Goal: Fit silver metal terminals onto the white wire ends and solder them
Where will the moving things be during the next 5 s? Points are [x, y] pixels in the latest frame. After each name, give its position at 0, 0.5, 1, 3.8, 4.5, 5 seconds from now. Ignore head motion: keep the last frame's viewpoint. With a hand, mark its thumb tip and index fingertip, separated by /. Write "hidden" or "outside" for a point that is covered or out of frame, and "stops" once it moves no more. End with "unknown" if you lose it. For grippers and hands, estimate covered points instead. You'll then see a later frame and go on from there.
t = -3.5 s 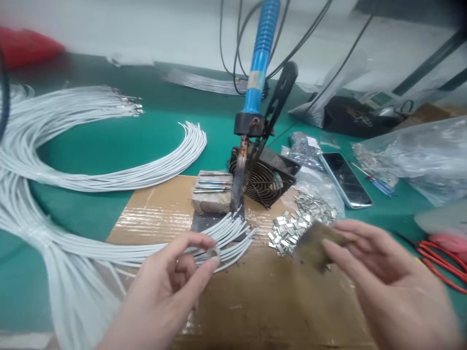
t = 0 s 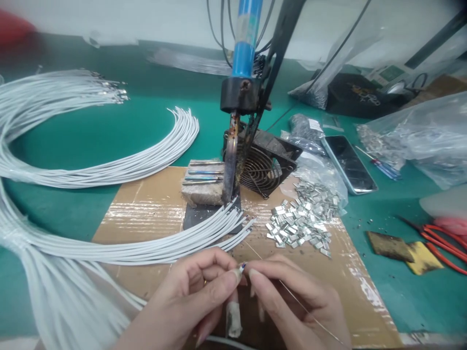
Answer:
single white cable: [235, 275] [269, 349] [227, 273] [234, 256] [237, 267] [223, 249]
thin solder wire: hidden [378, 311] [284, 293] [285, 298] [283, 291] [350, 299]
left hand: [250, 265]/[239, 289] [267, 335]/outside [235, 264]/[224, 289] [249, 245]/[235, 270] [253, 261]/[230, 277] [239, 245]/[220, 259]

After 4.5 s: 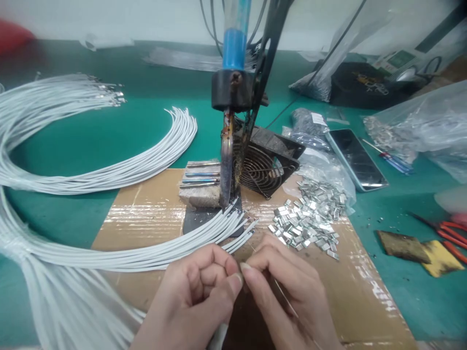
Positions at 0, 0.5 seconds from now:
single white cable: [238, 275] [223, 255]
thin solder wire: [287, 301] [361, 307]
left hand: [254, 269]/[231, 285] [239, 251]/[220, 265]
right hand: [250, 261]/[251, 294] [297, 243]/[296, 249]

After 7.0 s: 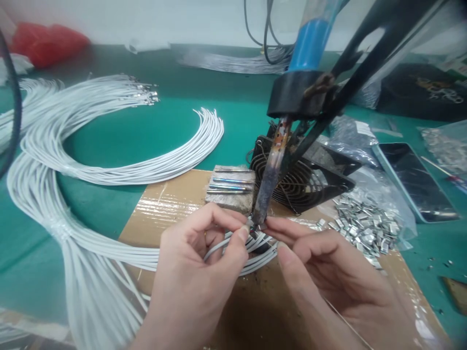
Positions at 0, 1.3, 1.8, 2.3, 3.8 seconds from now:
left hand: [252, 226]/[252, 237] [254, 228]/[249, 240] [264, 229]/[245, 227] [253, 231]/[251, 242] [250, 233]/[249, 244]

